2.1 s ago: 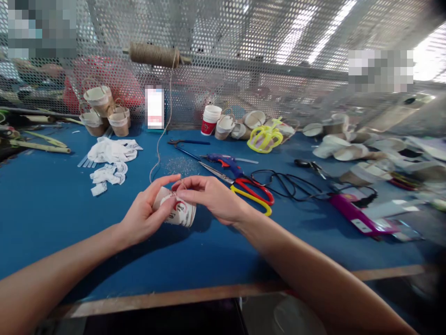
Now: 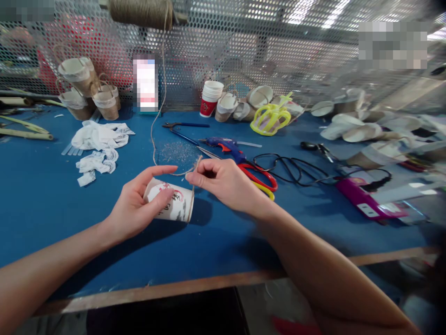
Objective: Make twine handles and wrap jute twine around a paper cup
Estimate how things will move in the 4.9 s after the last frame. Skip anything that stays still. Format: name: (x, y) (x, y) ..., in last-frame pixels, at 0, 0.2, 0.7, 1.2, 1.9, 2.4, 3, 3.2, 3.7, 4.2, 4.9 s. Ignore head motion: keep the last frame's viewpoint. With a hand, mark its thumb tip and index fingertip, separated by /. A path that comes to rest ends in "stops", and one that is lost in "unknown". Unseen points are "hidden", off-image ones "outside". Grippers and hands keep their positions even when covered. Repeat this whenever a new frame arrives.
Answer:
white printed paper cup: (174, 203) (173, 203) (172, 203) (172, 201) (159, 186) (159, 188) (160, 182) (163, 183) (175, 187) (173, 193) (170, 197)
jute twine strand: (155, 160) (154, 160) (154, 160) (154, 158) (150, 150) (149, 151) (148, 141) (149, 143) (150, 148) stops
left hand: (175, 190)/(176, 170) (174, 190)/(175, 171) (171, 190)/(174, 171) (170, 188)/(172, 170) (160, 164)/(160, 162) (161, 163)/(161, 164) (155, 157)/(159, 149) (165, 168)/(168, 155) (175, 198)/(184, 175) (178, 192)/(182, 178) (176, 185)/(176, 180)
right hand: (183, 175)/(195, 186) (181, 177)/(194, 189) (180, 179)/(195, 191) (179, 177)/(192, 190) (178, 188)/(183, 188) (178, 190)/(182, 193) (183, 190)/(189, 193) (183, 195)/(189, 195) (192, 164)/(195, 170) (185, 182)/(186, 176) (237, 128)/(235, 136)

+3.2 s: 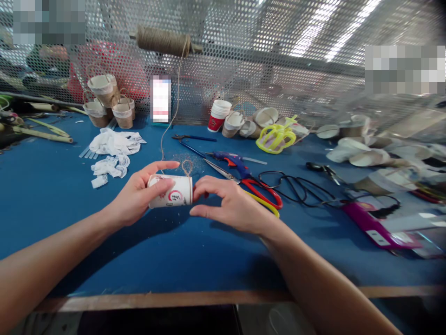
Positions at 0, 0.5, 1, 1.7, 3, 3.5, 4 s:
white printed paper cup: (173, 191) (184, 196) (181, 202) (178, 205) (169, 190) stops
blue hot glue gun: (233, 161) (233, 161) (233, 161) (233, 161) (244, 185) stops
left hand: (176, 178)/(179, 165) (183, 206)/(193, 185) (187, 201)/(190, 188) (185, 194)/(183, 190) (176, 177)/(175, 177) stops
right hand: (191, 205)/(196, 204) (201, 176)/(203, 181) (193, 192)/(195, 186) (244, 145)/(242, 152) (225, 199)/(234, 209) (224, 198)/(234, 207) (229, 201)/(229, 204)

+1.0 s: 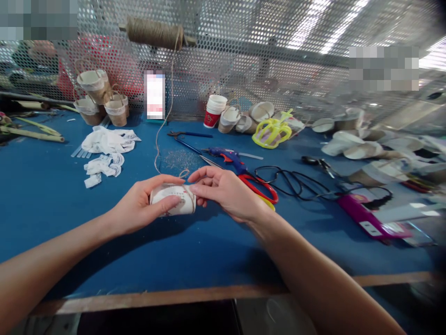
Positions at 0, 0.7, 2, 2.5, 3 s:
white printed paper cup: (176, 199) (173, 202) (163, 188) stops
blue hot glue gun: (229, 155) (229, 155) (239, 180) stops
left hand: (181, 198)/(184, 185) (179, 191)/(178, 187) (170, 174)/(170, 174) stops
right hand: (187, 189)/(189, 183) (239, 140)/(237, 148) (220, 195)/(229, 204) (219, 194)/(229, 203) (223, 197)/(224, 199)

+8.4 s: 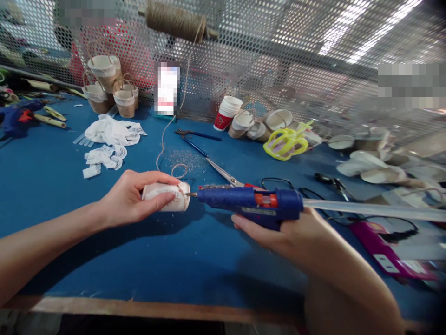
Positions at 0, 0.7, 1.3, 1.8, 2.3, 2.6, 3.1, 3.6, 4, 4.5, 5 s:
white printed paper cup: (169, 197) (170, 198) (171, 199) (171, 197) (171, 200) (171, 199) (169, 197) (172, 208) (174, 214) (175, 218) (175, 219)
blue hot glue gun: (254, 203) (255, 204) (256, 199) (257, 204) (259, 197) (260, 178) (250, 157) (250, 168) stops
jute twine strand: (161, 154) (161, 154) (161, 154) (161, 154) (161, 154) (161, 154) (161, 154) (161, 154) (171, 157) (179, 159) (180, 165)
left hand: (174, 195)/(180, 187) (173, 196)/(180, 188) (173, 198)/(180, 189) (173, 197)/(180, 188) (174, 199)/(180, 189) (173, 196)/(180, 187) (171, 198)/(178, 188) (174, 214)/(186, 200) (179, 211)/(185, 196) (185, 212)/(185, 199) (186, 211)/(185, 199)
right hand: (266, 218)/(233, 220) (270, 215)/(234, 222) (267, 213)/(234, 214) (260, 211)/(230, 217) (235, 208)/(241, 221) (236, 194)/(247, 203) (245, 157)/(249, 169) (201, 165)/(190, 185) (195, 175)/(191, 179) (204, 177)/(201, 182) (206, 175)/(205, 182)

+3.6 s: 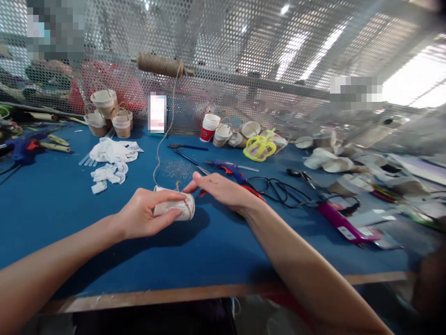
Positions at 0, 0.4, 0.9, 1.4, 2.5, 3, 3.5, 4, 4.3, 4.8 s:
white printed paper cup: (176, 207) (178, 211) (179, 214) stops
jute twine strand: (158, 163) (171, 166) (176, 167) (177, 172) (174, 177) stops
left hand: (178, 211)/(186, 199) (182, 208)/(184, 197) (186, 207)/(184, 200) (188, 206)/(185, 200) (188, 212)/(188, 203) (187, 212)/(188, 201) (185, 213)/(187, 201) stops
right hand: (194, 171)/(187, 189) (191, 178)/(188, 182) (197, 178)/(196, 183) (199, 177)/(199, 183) (192, 182)/(193, 191) (191, 186)/(192, 194) (188, 190)/(190, 199) (187, 193)/(189, 201) stops

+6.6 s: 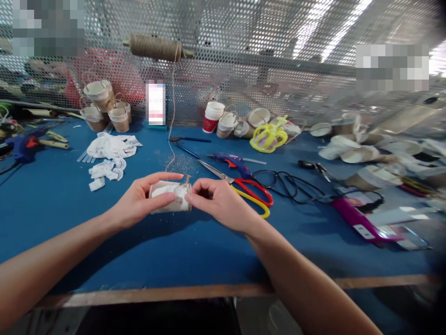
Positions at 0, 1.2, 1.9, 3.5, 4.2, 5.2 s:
white printed paper cup: (171, 196) (174, 206) (171, 196) stops
blue hot glue gun: (234, 162) (233, 162) (233, 165) hidden (222, 202) (221, 194)
left hand: (177, 194)/(181, 178) (177, 196)/(182, 195) (180, 183)/(179, 183) (174, 182)/(174, 183) stops
right hand: (186, 196)/(192, 203) (237, 165)/(243, 167) (220, 182)/(220, 185) unknown

